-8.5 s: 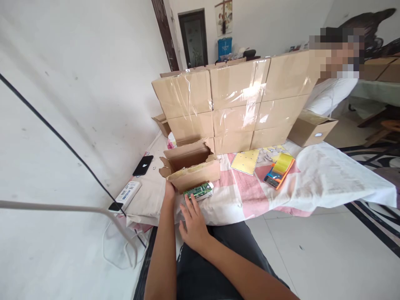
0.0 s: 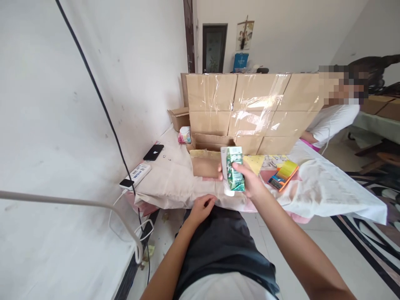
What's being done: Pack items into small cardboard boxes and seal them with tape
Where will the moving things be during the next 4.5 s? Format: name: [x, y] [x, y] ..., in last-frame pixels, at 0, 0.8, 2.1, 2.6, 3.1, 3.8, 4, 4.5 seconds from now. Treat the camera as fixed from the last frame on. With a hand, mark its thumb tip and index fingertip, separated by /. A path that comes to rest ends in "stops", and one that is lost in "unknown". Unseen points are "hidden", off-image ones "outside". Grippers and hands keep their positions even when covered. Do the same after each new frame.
small brown cardboard box with taped flaps: [208, 157] [223, 170] [219, 176] [221, 166] stops
small green and white carton: [233, 169] [213, 162] [222, 158] hidden hidden hidden hidden hidden
left hand: [214, 197]/[216, 199] [213, 180]/[217, 179] unknown
right hand: [232, 162]/[223, 163] [222, 165]/[213, 161] [248, 148]/[237, 150] [250, 151]/[238, 153] [248, 153]/[246, 144] [248, 153]/[242, 145] stops

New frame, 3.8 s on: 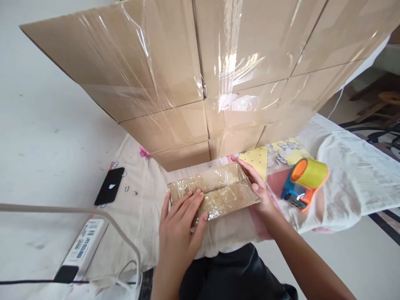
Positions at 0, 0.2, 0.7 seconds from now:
small brown cardboard box with taped flaps: [212, 192] [214, 196] [215, 202]

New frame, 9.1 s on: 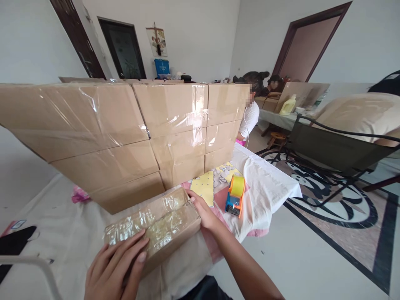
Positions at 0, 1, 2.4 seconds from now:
small brown cardboard box with taped flaps: [153, 229] [161, 229] [161, 237]
left hand: [140, 258]/[147, 240] [145, 235]/[149, 224] [180, 233]/[178, 223]
right hand: [190, 196]/[180, 191] [187, 194]/[183, 197] [216, 205]/[221, 217]

